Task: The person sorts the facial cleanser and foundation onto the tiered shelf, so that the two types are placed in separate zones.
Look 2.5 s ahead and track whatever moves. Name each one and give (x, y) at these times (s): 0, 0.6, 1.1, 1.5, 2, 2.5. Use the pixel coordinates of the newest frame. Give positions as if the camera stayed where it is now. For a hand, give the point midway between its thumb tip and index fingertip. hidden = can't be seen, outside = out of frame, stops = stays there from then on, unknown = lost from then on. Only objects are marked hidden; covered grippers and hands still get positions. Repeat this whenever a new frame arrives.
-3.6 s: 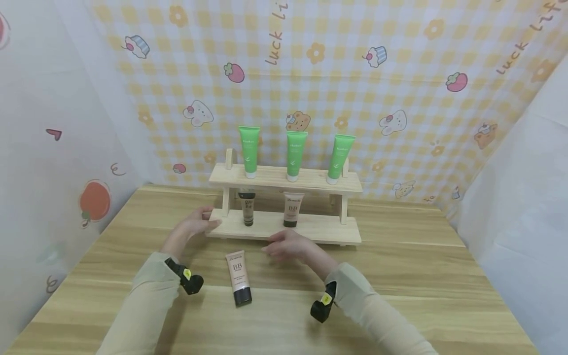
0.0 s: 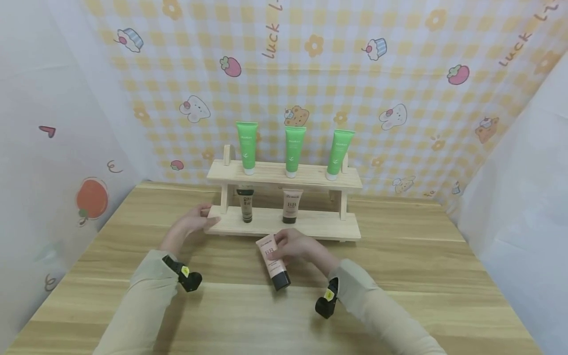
beige BB cream tube with black cap: (273, 261) (289, 257) (300, 249) (313, 242) (323, 229) (332, 213)
right hand: (266, 253) (282, 245) (292, 239) (304, 232) (318, 222) (332, 210)

